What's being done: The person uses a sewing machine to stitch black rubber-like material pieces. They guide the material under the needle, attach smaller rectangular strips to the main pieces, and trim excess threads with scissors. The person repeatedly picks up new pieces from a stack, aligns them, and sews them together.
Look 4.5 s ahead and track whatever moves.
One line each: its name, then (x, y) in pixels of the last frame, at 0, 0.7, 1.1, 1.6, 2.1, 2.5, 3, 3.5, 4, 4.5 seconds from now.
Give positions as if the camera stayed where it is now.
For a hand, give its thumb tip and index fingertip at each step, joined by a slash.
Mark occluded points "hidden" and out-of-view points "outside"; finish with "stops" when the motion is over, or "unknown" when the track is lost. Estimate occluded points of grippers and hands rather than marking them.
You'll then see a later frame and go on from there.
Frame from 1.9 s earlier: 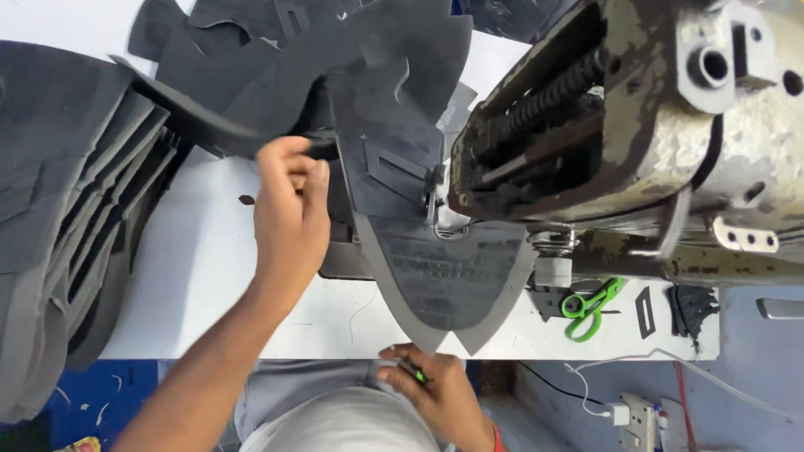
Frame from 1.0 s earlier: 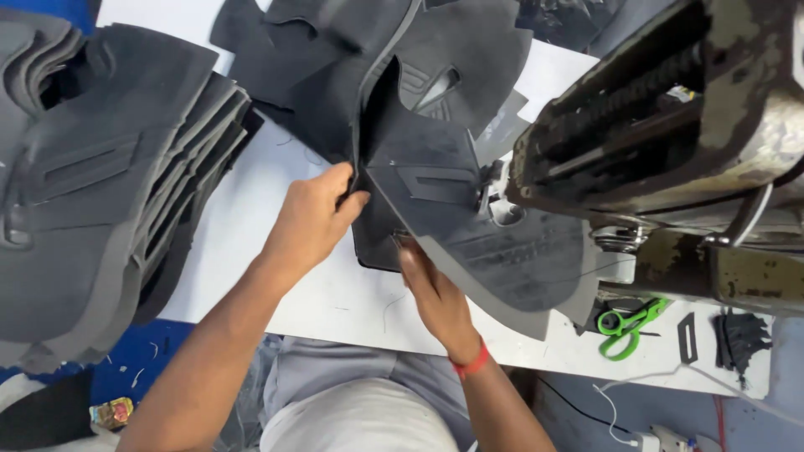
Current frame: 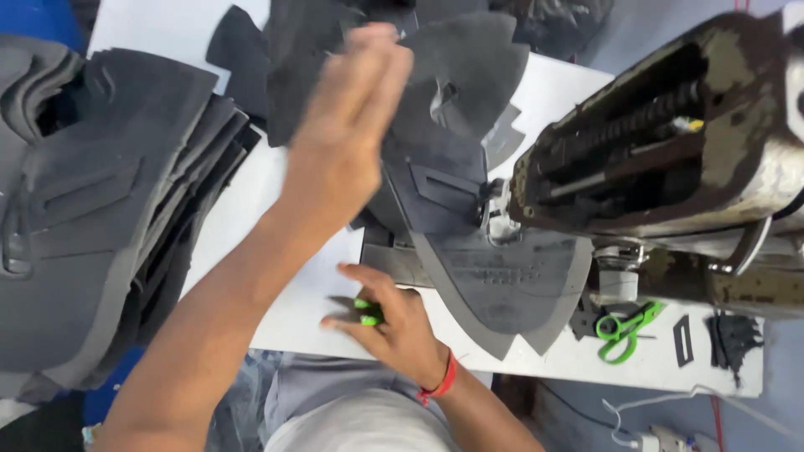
green-handled thread snips: (362, 310) (526, 287) (531, 276) (540, 249) (533, 307) (557, 280) (559, 274) (557, 249) (573, 261) (591, 274)
black shoe upper panel: (314, 63) (439, 97) stops
black shoe upper panel: (465, 239) (479, 247) (480, 236) (476, 201) (442, 248) (457, 253) (461, 250) (452, 224) (435, 197) (472, 201)
left hand: (370, 119)/(389, 53) (471, 267)/(458, 201) (480, 241)/(462, 173) (468, 180)/(459, 140) (482, 448)/(486, 447) (470, 264)/(458, 201) (472, 247)/(466, 189) (472, 204)/(473, 147) (491, 167)/(528, 127) (481, 228)/(471, 206)
right hand: (335, 328)/(352, 271) (496, 278)/(513, 245) (499, 263)/(517, 231) (514, 226)/(510, 226) (505, 288)/(533, 242) (528, 272)/(530, 242) (521, 264)/(534, 236) (526, 230)/(526, 228) (566, 211)/(581, 194) (552, 257)/(564, 250)

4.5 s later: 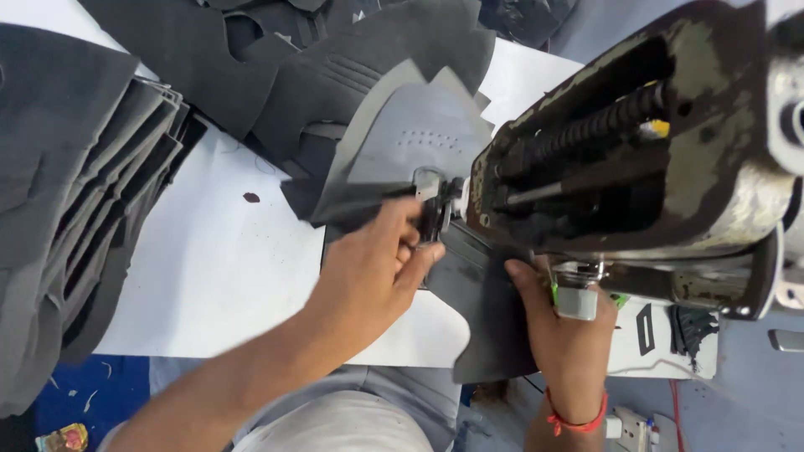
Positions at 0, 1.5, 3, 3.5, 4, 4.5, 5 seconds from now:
green-handled thread snips: (553, 286) (521, 256) (584, 251) (550, 298) (565, 335) (538, 421) (484, 395)
black shoe upper panel: (433, 207) (426, 182) (405, 156) stops
black shoe upper panel: hidden hidden hidden hidden (267, 396) (441, 384) (417, 384)
small black slotted strip: hidden hidden hidden (515, 293) (534, 307) (490, 406) (436, 352)
left hand: (436, 240)/(426, 215) (421, 212)/(422, 142) unknown
right hand: (515, 268)/(527, 260) (496, 232)/(494, 237) (565, 231)/(569, 230) (533, 284)/(531, 272) (547, 333)/(551, 318) (519, 415)/(526, 398) (449, 388)/(460, 369)

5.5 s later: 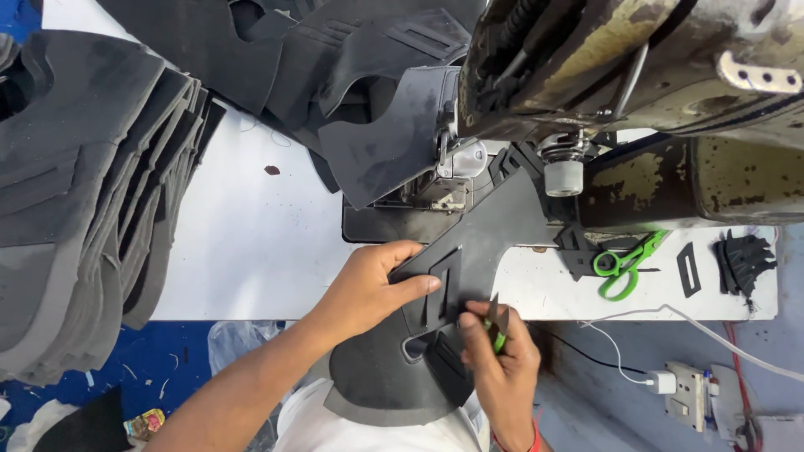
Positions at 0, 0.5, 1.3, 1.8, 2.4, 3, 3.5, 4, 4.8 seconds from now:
green-handled thread snips: (496, 326) (509, 310) (489, 294) (487, 259) (486, 198) (490, 185) (537, 192) (458, 342) (405, 281)
black shoe upper panel: (404, 110) (404, 110) (404, 110) (404, 110) (404, 110) (404, 110) (404, 110) (404, 110) (289, 80)
black shoe upper panel: (427, 314) (427, 312) (419, 289) (401, 253) (393, 222) (392, 190) (402, 159) (420, 153) (409, 161)
small black slotted strip: (442, 291) (440, 288) (433, 265) (423, 224) (424, 183) (427, 146) (421, 108) (406, 111) (391, 124)
left hand: (435, 284)/(432, 263) (431, 282)/(432, 267) (430, 237)/(418, 241) (425, 185)/(417, 193) (427, 151)/(418, 127) (435, 158)/(425, 82) (413, 124)/(413, 87) (404, 127)/(373, 105) (319, 58)/(312, 21)
right hand: (467, 320)/(472, 308) (486, 304)/(479, 284) (451, 298)/(453, 264) (441, 256)/(447, 227) (442, 200)/(444, 175) (448, 182)/(474, 175) (507, 173)/(521, 171) (419, 338)/(429, 327) (399, 287)/(405, 276)

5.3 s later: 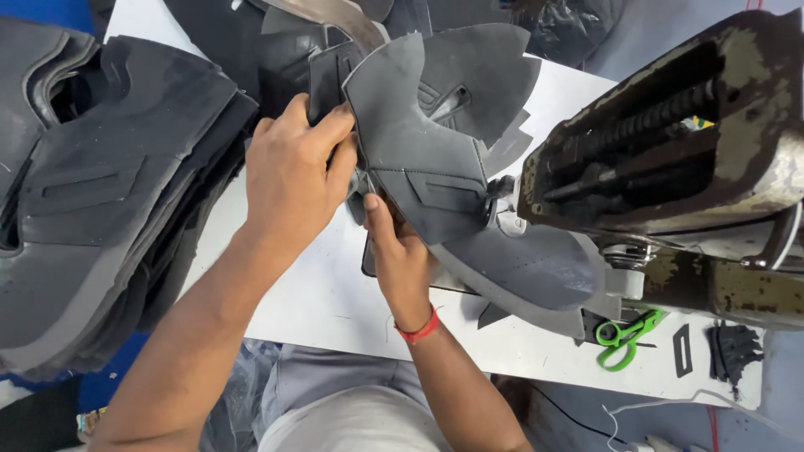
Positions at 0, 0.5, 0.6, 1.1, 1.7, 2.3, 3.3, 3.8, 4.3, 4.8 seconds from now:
green-handled thread snips: (404, 297) (372, 256) (383, 288) (521, 308) (550, 274) (528, 327) (439, 383) (442, 353) (445, 346) (497, 348)
black shoe upper panel: (320, 63) (389, 57) (455, 64) (464, 128) (464, 128) (464, 128) (382, 114) (431, 19) hidden hidden
black shoe upper panel: (465, 232) (471, 234) (471, 234) (467, 248) (474, 259) (448, 252) (448, 252) (448, 252) (448, 252) (457, 241)
small black slotted strip: (446, 192) (446, 192) (446, 192) (455, 213) (463, 233) (460, 238) (460, 238) (460, 238) (460, 238) (464, 232)
loose pile of black shoe uppers: (232, 38) (232, 38) (232, 38) (232, 38) (232, 38) (232, 38) (232, 38) (232, 38) (412, 13) hidden
left hand: (352, 137)/(357, 112) (323, 90)/(340, 19) (391, 100)/(417, 52) (466, 237)/(457, 172) (480, 254)/(470, 201) (450, 374)/(436, 356) (378, 207)/(353, 198) (339, 208)/(344, 201) (362, 109)/(375, 78) (460, 198)/(435, 142)
right hand: (373, 200)/(363, 209) (358, 248)/(369, 229) (351, 291)/(377, 248) (488, 283)/(525, 248) (524, 253)/(538, 226) (544, 321)/(524, 297) (413, 401)/(433, 375) (419, 358)/(436, 341) (423, 347)/(441, 332) (483, 339)/(483, 314)

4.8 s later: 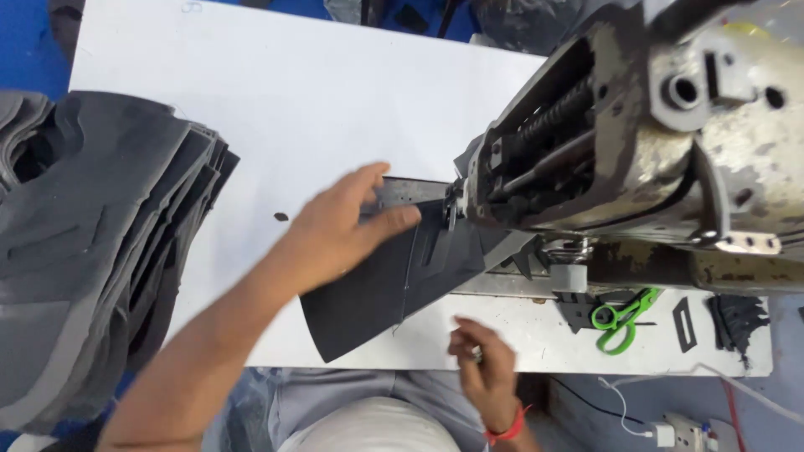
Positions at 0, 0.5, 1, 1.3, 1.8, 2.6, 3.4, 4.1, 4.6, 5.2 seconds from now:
green-handled thread snips: (476, 353) (495, 277) (503, 260) (507, 247) (495, 300) (506, 280) (514, 252) (536, 267) (489, 322) (514, 291)
black shoe upper panel: (427, 251) (423, 250) (425, 225) (423, 213) (389, 264) (419, 269) (406, 225) (429, 229) (432, 237) (425, 235)
small black slotted strip: (432, 241) (426, 238) (433, 210) (435, 189) (431, 258) (451, 247) (458, 248) (463, 249) (459, 260) (456, 261)
left hand: (407, 212)/(379, 161) (423, 280)/(390, 193) (433, 244)/(397, 171) (417, 186)/(392, 175) (447, 391)/(459, 370) (421, 263)/(406, 206) (429, 184)/(440, 137) (438, 276)/(418, 236) (417, 239)/(424, 221) (418, 280)/(403, 207)
right hand: (463, 346)/(458, 322) (466, 269)/(477, 233) (474, 241)/(474, 251) (488, 233)/(482, 236) (452, 300)/(473, 251) (474, 267)/(482, 240) (496, 238)/(499, 228) (506, 255)/(520, 244) (455, 312)/(471, 279) (485, 280)/(490, 257)

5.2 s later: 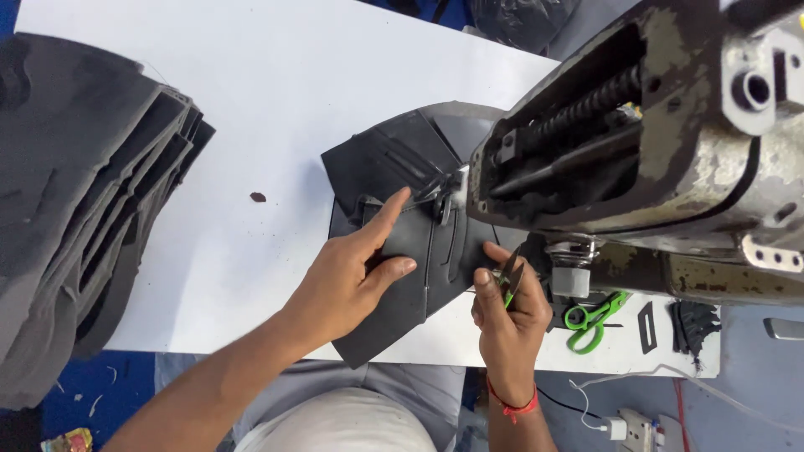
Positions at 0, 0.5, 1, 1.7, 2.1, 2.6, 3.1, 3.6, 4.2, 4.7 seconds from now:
green-handled thread snips: (509, 282) (513, 247) (534, 221) (562, 230) (577, 235) (539, 305) (587, 407) (503, 397) (488, 395) (508, 386)
black shoe upper panel: (421, 220) (419, 189) (425, 155) (412, 143) stops
black shoe upper panel: hidden hidden hidden hidden hidden (33, 277) (426, 347) (439, 349) (427, 359) (429, 353)
small black slotted strip: (450, 249) (453, 202) (458, 137) (434, 140) stops
small black slotted strip: hidden hidden hidden hidden hidden (491, 302) (544, 371) (449, 351) (437, 356) (433, 349)
left hand: (414, 266)/(403, 188) (422, 208)/(420, 133) (436, 156)/(440, 86) (209, 216)/(211, 178) unknown
right hand: (481, 270)/(487, 247) (486, 228)/(485, 227) (507, 226)/(505, 202) (540, 209)/(537, 202) (560, 223)/(562, 214) (518, 298)/(516, 285) (555, 391)/(561, 377) (463, 385)/(470, 370) (460, 382)/(464, 368) (488, 372)/(473, 350)

